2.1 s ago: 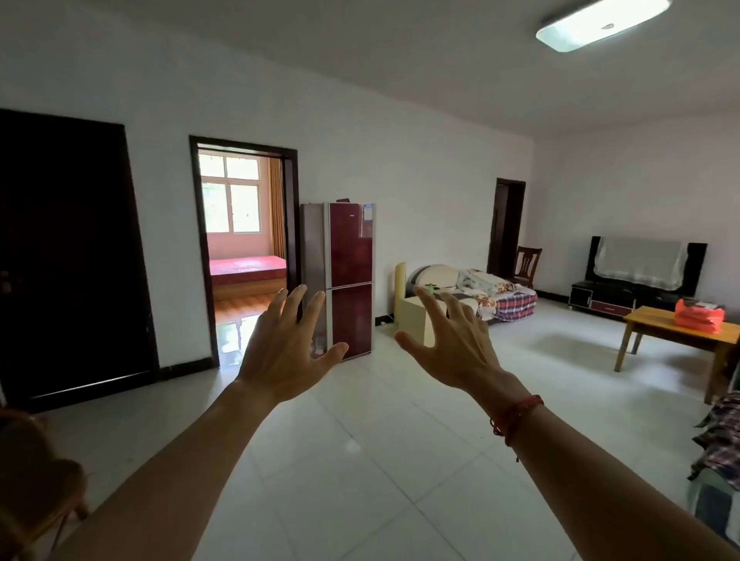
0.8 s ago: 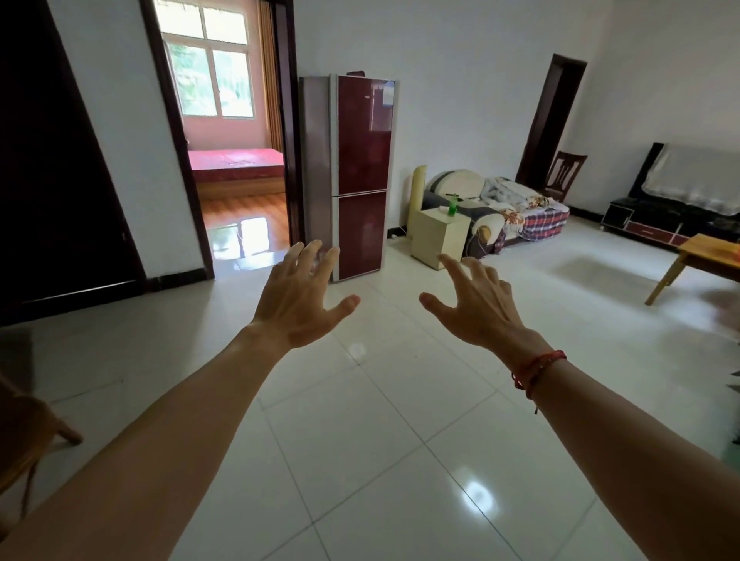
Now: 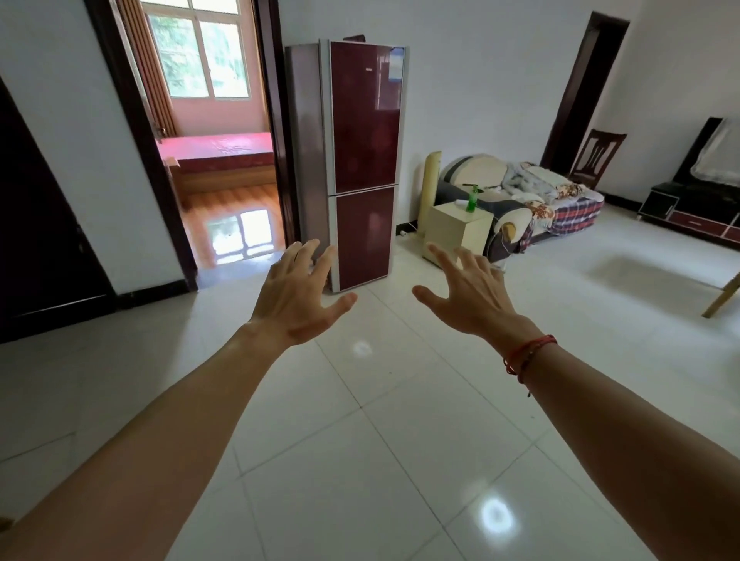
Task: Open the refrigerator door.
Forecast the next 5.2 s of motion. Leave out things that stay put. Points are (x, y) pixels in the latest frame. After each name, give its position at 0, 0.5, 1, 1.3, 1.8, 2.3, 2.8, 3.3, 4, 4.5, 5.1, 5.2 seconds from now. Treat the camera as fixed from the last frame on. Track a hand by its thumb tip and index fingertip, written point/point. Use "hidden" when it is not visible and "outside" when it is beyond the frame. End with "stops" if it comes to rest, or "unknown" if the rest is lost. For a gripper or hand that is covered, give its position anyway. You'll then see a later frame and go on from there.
left hand: (354, 292)/(331, 247) (337, 215)/(322, 195) (328, 176)/(318, 164) (333, 166)/(324, 154) (337, 148)/(329, 138) (331, 144)/(324, 135) (328, 135)/(323, 127) (330, 131)/(323, 122) (326, 108)/(325, 109) (328, 110)/(327, 108) (347, 117)/(345, 113) (348, 117)/(348, 115)
right hand: (414, 288)/(431, 242) (376, 228)/(388, 199) (356, 186)/(366, 166) (356, 176)/(364, 158) (358, 154)/(364, 140) (348, 148)/(353, 136) (345, 140)/(350, 129) (345, 136)/(350, 125) (331, 133)/(340, 119) (330, 135)/(341, 119) (339, 134)/(358, 119) (342, 134)/(359, 118)

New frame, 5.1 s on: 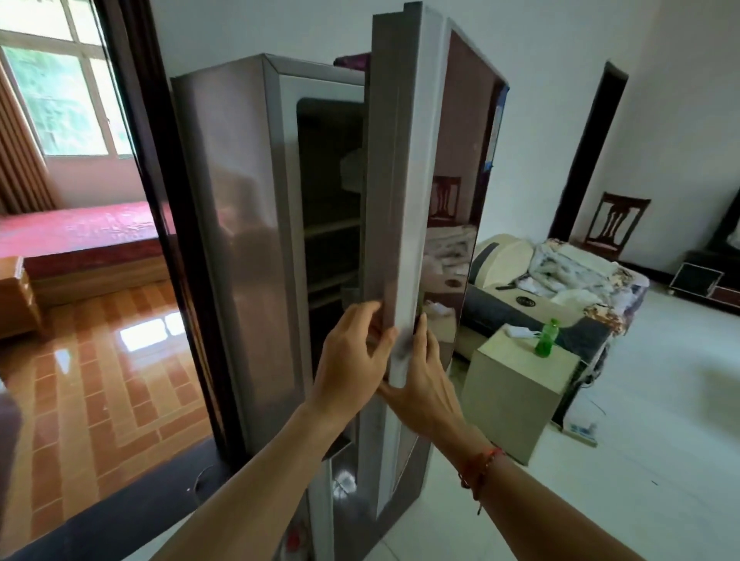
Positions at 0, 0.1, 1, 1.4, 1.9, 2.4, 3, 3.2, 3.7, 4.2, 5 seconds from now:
maroon upper refrigerator door: (437, 260) (439, 259) (545, 283) (576, 272) (586, 251) (591, 236) (593, 229) (598, 228) (607, 229) (620, 242) (620, 242)
left hand: (396, 330)/(387, 309) (408, 337)/(402, 320) (482, 348)/(479, 325) (538, 354)/(539, 327) (575, 347)/(589, 321) (605, 332)/(614, 304) (607, 326)/(630, 289) (607, 323)/(631, 288) (606, 318)/(623, 283) (592, 308)/(580, 267) (431, 297)/(406, 255)
right hand: (361, 376)/(422, 311) (374, 378)/(431, 313) (590, 411)/(599, 378) (652, 405)/(716, 370) (652, 370)/(719, 352) (691, 343)/(739, 325) (675, 330)/(715, 296) (673, 324)/(713, 293) (685, 333)/(723, 300) (664, 332)/(700, 288) (489, 297)/(507, 253)

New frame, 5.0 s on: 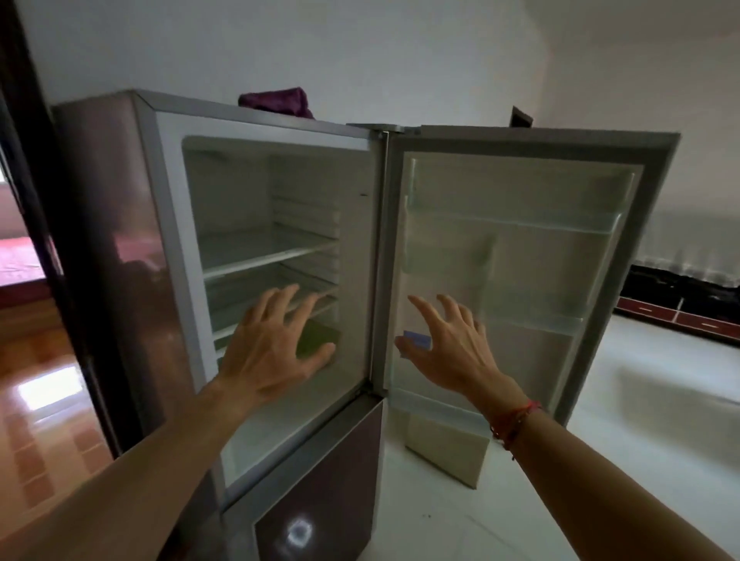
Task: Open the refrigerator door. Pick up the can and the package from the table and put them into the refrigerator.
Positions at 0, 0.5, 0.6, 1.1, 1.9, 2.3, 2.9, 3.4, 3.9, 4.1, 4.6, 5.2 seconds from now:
left hand: (333, 343)/(310, 297) (343, 336)/(321, 292) (369, 334)/(346, 293) (473, 337)/(456, 295) outside outside outside outside outside outside outside outside
right hand: (395, 337)/(412, 290) (398, 334)/(412, 288) (420, 329)/(434, 284) (533, 348)/(556, 303) outside outside outside outside outside outside outside outside

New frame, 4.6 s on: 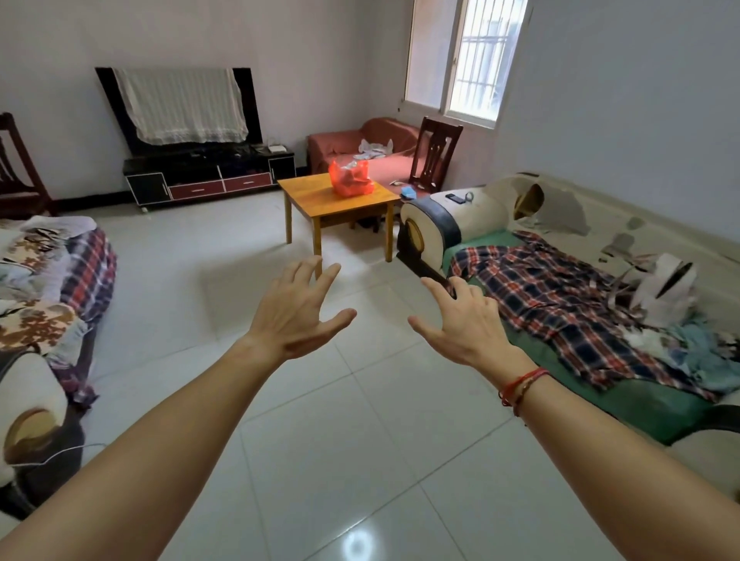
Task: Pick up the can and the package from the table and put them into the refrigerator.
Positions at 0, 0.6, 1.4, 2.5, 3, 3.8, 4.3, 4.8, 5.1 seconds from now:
left hand: (351, 308)/(334, 266) (348, 219)/(336, 201) (359, 166)/(350, 159) (356, 137)/(350, 133) (353, 136)/(346, 134) (351, 143)/(343, 140) (350, 151)/(343, 150) (347, 168)/(338, 168) (348, 173)/(338, 176)
right hand: (410, 313)/(426, 275) (384, 228)/(396, 209) (386, 173)/(393, 163) (375, 142)/(379, 135) (368, 140)/(372, 132) (362, 145)/(363, 139) (357, 151)/(358, 147) (355, 162)/(357, 161) (354, 164)/(357, 164)

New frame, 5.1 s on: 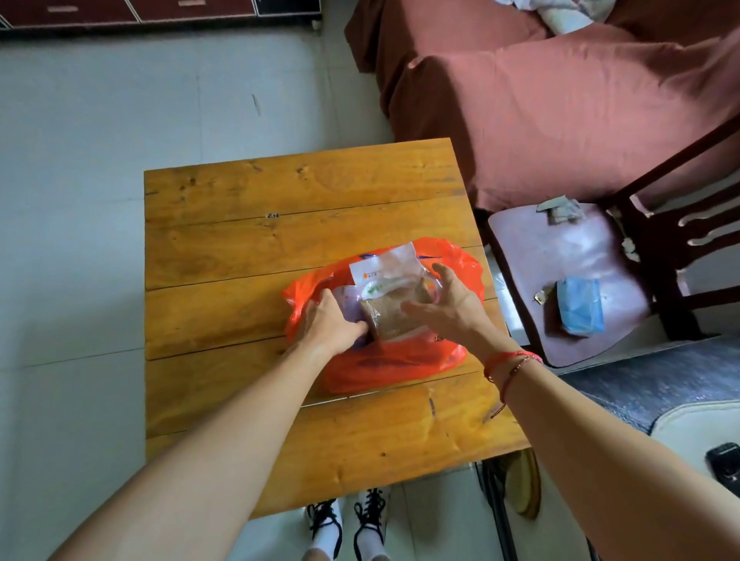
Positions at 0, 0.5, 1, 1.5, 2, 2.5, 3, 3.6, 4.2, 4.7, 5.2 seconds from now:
purple and blue drink can: (349, 309) (352, 313) (354, 316) (354, 249) hidden hidden hidden hidden hidden hidden hidden
white and brown snack package: (393, 294) (402, 297) (408, 307) (485, 239) hidden hidden hidden hidden hidden hidden hidden
left hand: (367, 326)/(331, 301) (365, 328)/(332, 303) (377, 327)/(340, 301) (395, 292)/(336, 209) unknown
right hand: (406, 301)/(432, 262) (412, 301)/(421, 283) (433, 327)/(432, 311) (509, 276)/(527, 216) unknown

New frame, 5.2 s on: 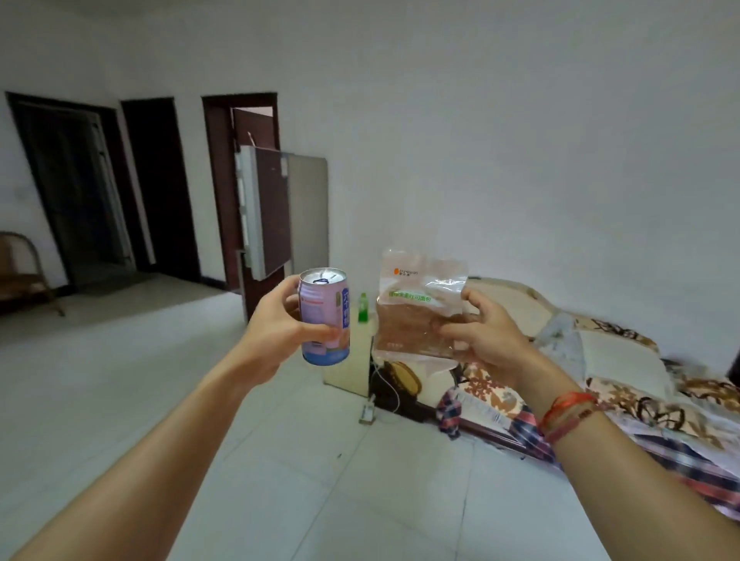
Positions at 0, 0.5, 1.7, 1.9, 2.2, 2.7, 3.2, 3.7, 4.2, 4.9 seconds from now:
purple and blue drink can: (325, 317) (151, 333) (142, 268) (143, 259) (137, 255) (125, 230) (144, 221) (161, 208) (165, 204) (200, 200)
white and brown snack package: (420, 309) (266, 309) (208, 256) (205, 248) (191, 245) (170, 228) (181, 220) (190, 207) (191, 204) (220, 201)
left hand: (339, 344)/(330, 292) (173, 357)/(154, 297) (157, 276)/(140, 248) (155, 265)/(139, 241) (149, 259)/(134, 240) (135, 235)/(124, 217) (150, 226)/(143, 213) (166, 212)/(161, 201) (169, 208)/(165, 198) (202, 204)/(202, 195)
right hand: (436, 334)/(438, 296) (281, 331)/(280, 298) (218, 269)/(219, 252) (213, 260)/(215, 245) (199, 255)/(201, 242) (175, 234)/(177, 224) (184, 225)/(188, 218) (194, 213)/(195, 206) (193, 208)/(196, 202) (221, 205)/(223, 199)

